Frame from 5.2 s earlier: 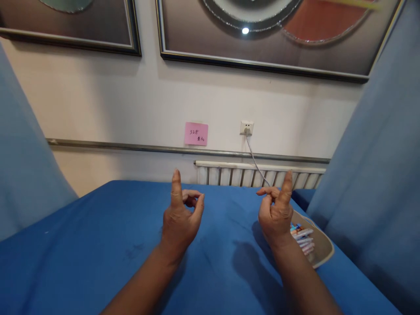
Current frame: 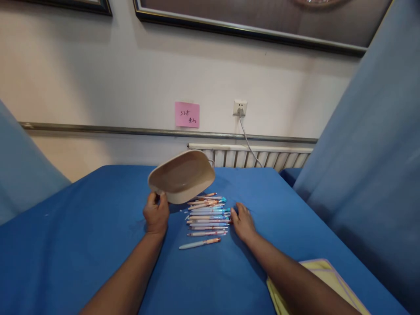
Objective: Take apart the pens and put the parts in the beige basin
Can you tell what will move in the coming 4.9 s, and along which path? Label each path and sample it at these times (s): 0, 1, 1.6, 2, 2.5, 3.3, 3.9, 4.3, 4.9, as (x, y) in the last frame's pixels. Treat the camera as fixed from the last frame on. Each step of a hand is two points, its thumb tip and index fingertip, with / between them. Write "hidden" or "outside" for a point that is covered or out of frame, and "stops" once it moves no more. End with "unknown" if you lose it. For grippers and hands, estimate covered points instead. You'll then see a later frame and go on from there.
beige plastic basin: (182, 177) (257, 195) stops
light blue and orange pen: (199, 243) (203, 241) (207, 241) (206, 242) (209, 245) (203, 241) (196, 251) (197, 242) (202, 249)
first white ink refill: hidden hidden hidden hidden hidden hidden (205, 253) (205, 255) (210, 263)
left hand: (165, 193)/(166, 194) (200, 248)/(202, 245) (207, 243)/(209, 242) (207, 245)/(209, 240) (208, 244)/(207, 255) (199, 237)/(203, 241) (189, 248)/(191, 246) (194, 245)/(196, 242) (197, 239)/(204, 233)
right hand: (232, 209)/(233, 203) (251, 205)/(250, 208) (215, 245)/(214, 252) (215, 245)/(214, 251) (216, 247)/(215, 249) (219, 245)/(218, 244) (218, 252)/(217, 254) (217, 254)/(212, 243) (221, 241)/(219, 240)

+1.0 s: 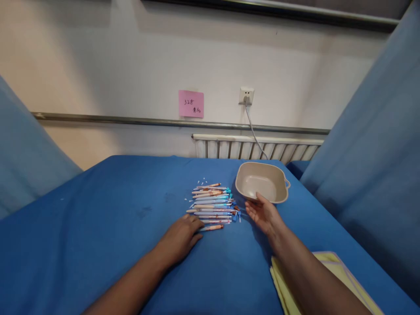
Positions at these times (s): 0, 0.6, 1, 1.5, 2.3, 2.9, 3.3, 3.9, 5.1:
light blue and orange pen: (206, 228) (210, 229) (209, 229) (212, 232) (206, 228) (199, 237) (200, 230) (205, 236) (205, 236)
first white ink refill: hidden hidden hidden hidden hidden (207, 239) (207, 240) (213, 249) (213, 249)
left hand: (203, 235)/(205, 232) (210, 231)/(212, 230) (210, 233)/(212, 228) (211, 231)/(210, 242) (202, 224)/(206, 229) (192, 234)/(195, 233) (197, 231)/(200, 230) (200, 226)/(207, 221) (209, 227)/(210, 216)
right hand: (255, 196)/(253, 199) (218, 233)/(217, 239) (217, 233)/(216, 239) (219, 235)/(218, 237) (221, 233)/(221, 232) (221, 240)/(219, 241) (220, 241)/(215, 231) (223, 229)/(222, 229) (220, 228)/(217, 229)

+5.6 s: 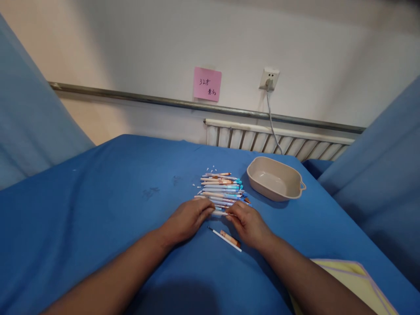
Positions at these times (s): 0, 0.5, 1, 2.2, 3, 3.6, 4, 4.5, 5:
grey and pink pen: (219, 213) (215, 212) (215, 215) (203, 233) stops
second white ink refill: hidden hidden (226, 217) (228, 232) stops
left hand: (214, 211)/(214, 215) (209, 207)/(214, 207) (210, 214)/(212, 214) (208, 215)/(214, 213) (212, 214)/(215, 213) (217, 215)/(221, 201) (215, 216)/(223, 202) (214, 215)/(219, 197) (210, 212)/(214, 212)
right hand: (229, 218)/(225, 218) (231, 215)/(228, 216) (235, 210)/(235, 209) (234, 215)/(231, 213) (228, 217)/(224, 215) (227, 218)/(225, 219) (228, 217)/(225, 217) (228, 218)/(226, 219) (233, 217)/(231, 218)

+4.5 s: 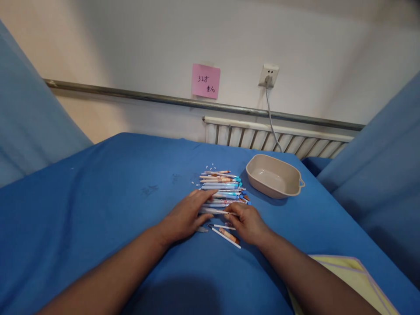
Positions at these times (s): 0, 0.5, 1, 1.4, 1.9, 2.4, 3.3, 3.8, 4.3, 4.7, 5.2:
pale blue and pink pen: (216, 211) (218, 210) (214, 215) (211, 218) stops
lavender patterned pen: hidden hidden hidden hidden (218, 205) (217, 210) (216, 208) (217, 208) (213, 205) (216, 210) (210, 212)
left hand: (213, 212)/(217, 194) (208, 210)/(213, 209) (210, 216)/(214, 214) (198, 210)/(201, 209) (207, 210)/(211, 211) (205, 210)/(209, 209) (211, 210)/(215, 202) (209, 206)/(213, 196) (202, 206)/(205, 204) (207, 212)/(211, 210) (200, 213)/(203, 212)

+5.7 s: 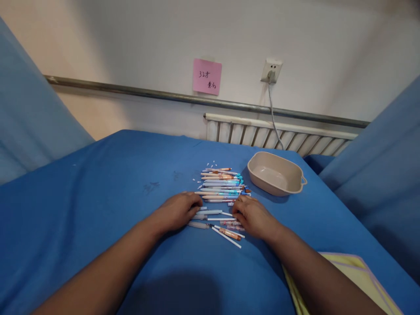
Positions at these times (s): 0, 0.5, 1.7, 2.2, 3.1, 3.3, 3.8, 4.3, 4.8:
pale grey patterned pen: hidden hidden (219, 203) (217, 204) (221, 204) (218, 204) (214, 201) (216, 204) (206, 204)
left hand: (198, 207)/(202, 209) (204, 207)/(208, 210) (211, 204)/(215, 201) (213, 205)/(217, 194) (213, 203)/(217, 193) (212, 202)/(218, 194) (206, 197)/(211, 192) (212, 203)/(216, 198) (204, 199)/(208, 196)
right hand: (236, 215)/(233, 216) (234, 210)/(234, 211) (228, 206)/(225, 205) (226, 207)/(224, 208) (227, 207)/(225, 208) (227, 207)/(224, 208) (230, 205)/(228, 206) (230, 206)/(227, 205) (238, 204)/(233, 203)

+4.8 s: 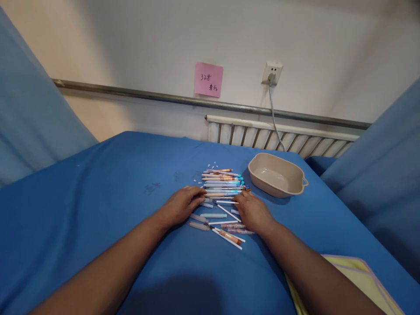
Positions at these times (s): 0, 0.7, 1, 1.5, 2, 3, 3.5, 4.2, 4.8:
left hand: (205, 199)/(209, 196) (202, 210)/(209, 209) (202, 204)/(209, 203) (207, 202)/(212, 200) (207, 204)/(209, 204) (215, 203)/(219, 192) (214, 204)/(218, 191) (207, 200)/(211, 198) (208, 200)/(211, 199)
right hand: (239, 204)/(234, 204) (231, 209)/(228, 208) (230, 212)/(231, 213) (232, 205)/(227, 201) (232, 208)/(230, 207) (228, 207)/(226, 207) (228, 207)/(225, 207) (233, 205)/(231, 204) (237, 203)/(234, 205)

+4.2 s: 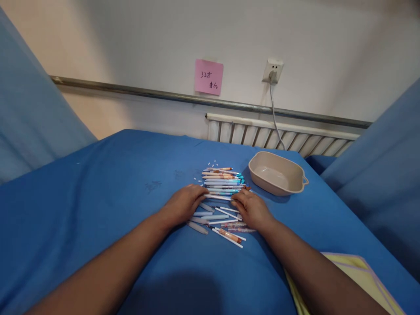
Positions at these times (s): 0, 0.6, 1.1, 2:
pale pink patterned pen: (217, 197) (214, 196) (207, 205) hidden

